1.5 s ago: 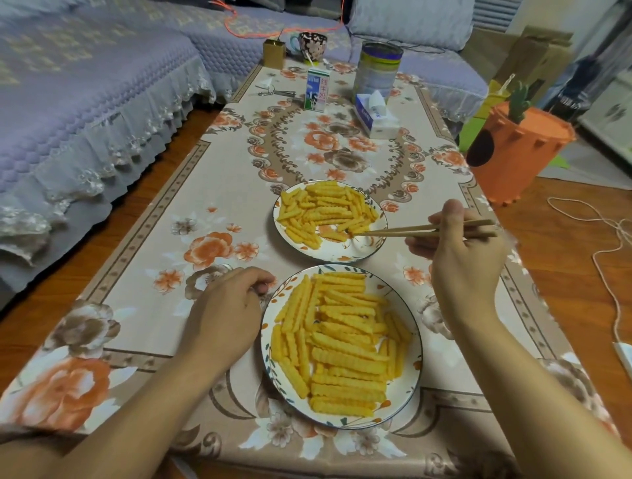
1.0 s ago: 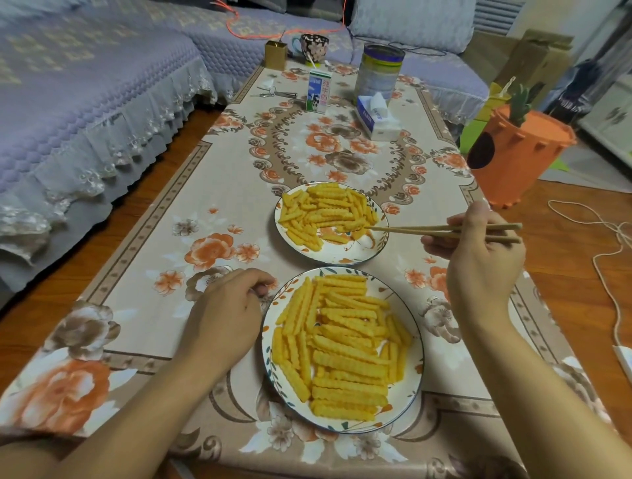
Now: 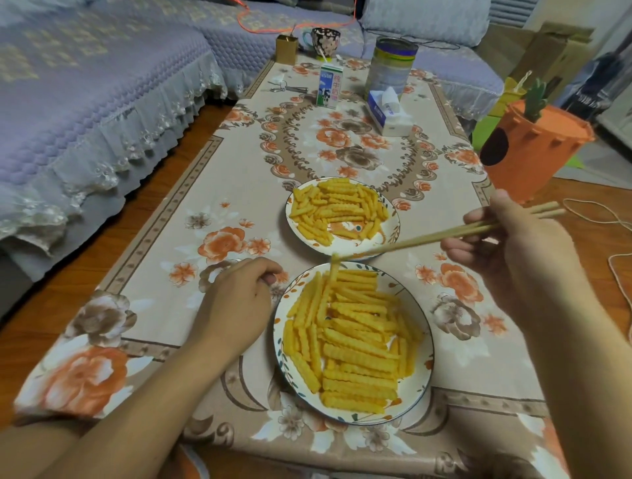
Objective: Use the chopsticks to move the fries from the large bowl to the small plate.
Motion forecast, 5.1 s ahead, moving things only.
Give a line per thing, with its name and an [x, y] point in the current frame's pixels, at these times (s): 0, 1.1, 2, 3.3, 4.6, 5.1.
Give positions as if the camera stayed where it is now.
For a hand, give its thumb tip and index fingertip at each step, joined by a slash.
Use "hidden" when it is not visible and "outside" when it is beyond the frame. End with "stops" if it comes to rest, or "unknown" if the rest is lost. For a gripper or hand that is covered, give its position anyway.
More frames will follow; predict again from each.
pair of wooden chopsticks: [452, 234] [438, 222] [447, 225] [470, 220] [390, 278] [445, 222]
crinkle-cut fry: hidden [371, 228] [371, 228] [369, 228] [297, 376] hidden
right hand: [495, 192]/[465, 219] [468, 198]/[442, 214] [480, 200]/[450, 217] [513, 188]/[479, 207] [392, 214]/[386, 263] [474, 185]/[447, 207]

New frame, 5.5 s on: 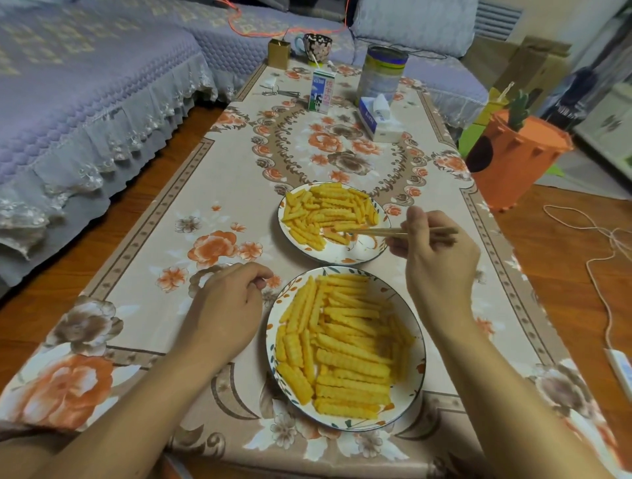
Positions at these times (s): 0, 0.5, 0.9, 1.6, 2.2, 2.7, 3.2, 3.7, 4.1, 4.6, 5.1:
pair of wooden chopsticks: [400, 233] [416, 226] [422, 223] [489, 241] [478, 250] [413, 237] [449, 253] [465, 223] [436, 226] [453, 226] [434, 237]
crinkle-cut fry: hidden hidden [355, 242] [394, 292] [395, 306] hidden hidden hidden hidden hidden hidden
crinkle-cut fry: [336, 237] [336, 237] [336, 237] [336, 237] [336, 237] [336, 237] [316, 315] hidden hidden hidden hidden
crinkle-cut fry: hidden hidden hidden hidden hidden hidden hidden hidden hidden [372, 230] [343, 246]
left hand: [245, 279]/[270, 270] [246, 279]/[269, 272] [247, 277]/[270, 270] [247, 285]/[273, 276] [248, 292]/[275, 278] [248, 291]/[275, 276] [246, 293]/[273, 278] [247, 291]/[272, 276] stops
right hand: [419, 205]/[402, 223] [442, 195]/[415, 213] [451, 193]/[424, 214] [512, 184]/[476, 232] [504, 190]/[471, 236] [433, 210]/[409, 227] [494, 181]/[455, 230] [504, 176]/[461, 205] [461, 199]/[437, 215] [484, 193]/[452, 214] [470, 202]/[435, 226]

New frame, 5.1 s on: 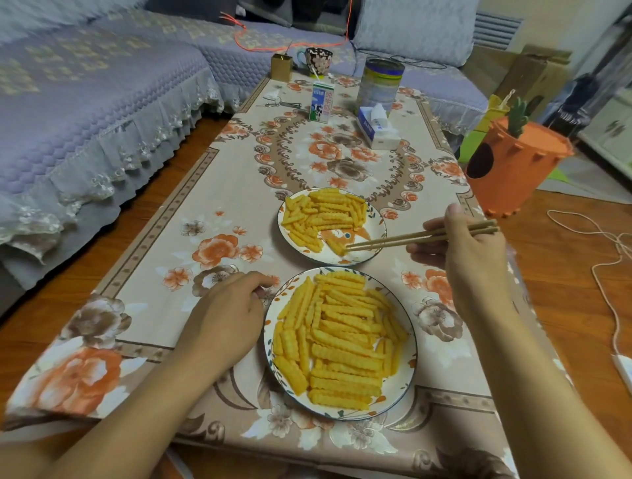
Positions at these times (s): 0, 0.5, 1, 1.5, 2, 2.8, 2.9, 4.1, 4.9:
pair of wooden chopsticks: [423, 237] [419, 238] [466, 239] [454, 223] [388, 242] [452, 225] [456, 217] [452, 247] [398, 197]
crinkle-cut fry: [337, 247] [343, 248] [354, 289] hidden hidden hidden hidden hidden hidden
left hand: [249, 287]/[270, 274] [250, 288]/[273, 275] [252, 289]/[273, 276] [252, 291]/[273, 278] [253, 290]/[274, 276] [254, 290]/[275, 275] [253, 291]/[274, 275] [230, 308]/[254, 290] [233, 311]/[235, 293]
right hand: [455, 204]/[424, 227] [452, 206]/[420, 230] [513, 179]/[476, 220] [495, 187]/[460, 211] [398, 213]/[384, 236] [479, 175]/[450, 206] [488, 172]/[455, 200] [500, 191]/[459, 229] [419, 167]/[401, 185]

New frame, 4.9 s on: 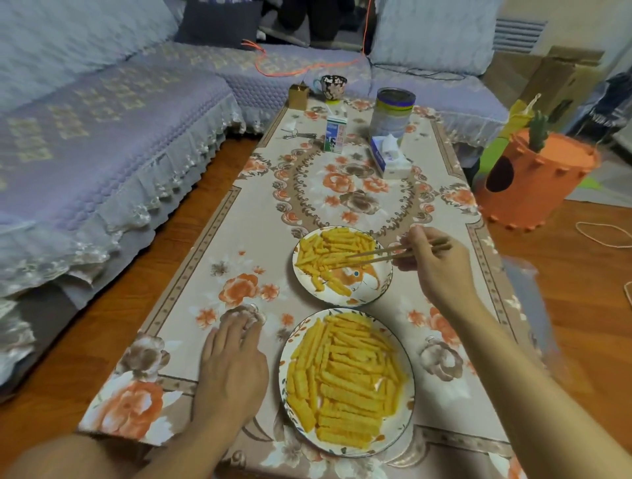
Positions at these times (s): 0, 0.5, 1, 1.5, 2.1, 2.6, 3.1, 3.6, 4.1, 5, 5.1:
pair of wooden chopsticks: [397, 253] [385, 250] [432, 254] [445, 329] [444, 331] [417, 343] [408, 267] [431, 265] [458, 338] [397, 255] [405, 258]
short crinkle-cut fry: hidden hidden [367, 270] [358, 343] hidden hidden hidden hidden hidden hidden hidden
right hand: [415, 227]/[400, 241] [393, 228]/[384, 238] [460, 219]/[436, 244] [470, 293]/[448, 318] [470, 296]/[446, 322] [429, 315]/[416, 330] [429, 241]/[412, 256] [456, 233]/[433, 255] [484, 305]/[462, 327] [413, 231]/[398, 248] [427, 229]/[409, 247]

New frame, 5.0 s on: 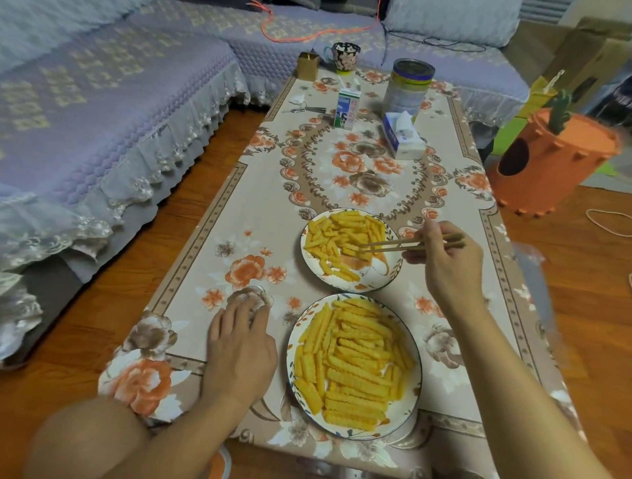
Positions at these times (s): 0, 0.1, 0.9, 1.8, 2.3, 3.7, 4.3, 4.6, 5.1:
pair of wooden chopsticks: [412, 244] [421, 247] [470, 328] [465, 273] [477, 338] [478, 361] [474, 281] [448, 231] [403, 226]
crinkle-cut fry: hidden [359, 259] [366, 335] hidden hidden hidden hidden hidden hidden
crinkle-cut fry: hidden hidden hidden [369, 295] [358, 345] hidden hidden hidden hidden
left hand: [260, 335]/[260, 313] [261, 335]/[259, 313] [260, 338]/[260, 311] [261, 336]/[259, 313] [261, 338]/[260, 313] [259, 339]/[260, 311] [268, 340]/[287, 310] [274, 343]/[291, 313] [276, 343]/[289, 316]
right hand: [431, 219]/[414, 236] [446, 218]/[425, 236] [518, 289]/[488, 313] [503, 229]/[469, 259] [515, 299]/[485, 324] [522, 328]/[488, 351] [524, 268]/[484, 274] [475, 213]/[448, 224] [412, 202]/[400, 217]

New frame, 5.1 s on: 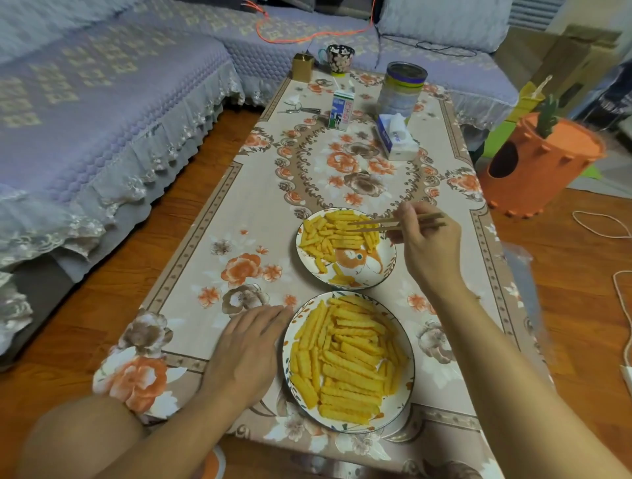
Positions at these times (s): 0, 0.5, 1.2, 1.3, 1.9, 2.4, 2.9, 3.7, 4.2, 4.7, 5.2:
pair of wooden chopsticks: [397, 224] [400, 230] [424, 233] [441, 249] [422, 348] [403, 266] [419, 270] [418, 271] [423, 266] [410, 265] [396, 294]
crinkle-cut fry: [342, 281] [342, 281] [342, 281] [342, 281] [342, 281] [342, 281] [342, 281] [327, 288] hidden hidden hidden
left hand: [272, 339]/[284, 313] [271, 339]/[284, 314] [266, 341]/[281, 314] [266, 340]/[281, 313] [266, 335]/[281, 306] [267, 335]/[284, 307] [246, 314]/[273, 304] [264, 302]/[280, 292] stops
right hand: [405, 201]/[394, 215] [412, 201]/[399, 222] [442, 204]/[423, 223] [468, 216]/[442, 240] [444, 316]/[416, 337] [413, 239]/[397, 255] [432, 240]/[413, 257] [445, 233]/[417, 259] [439, 236]/[415, 256] [429, 232]/[408, 255] [403, 259]/[387, 280]

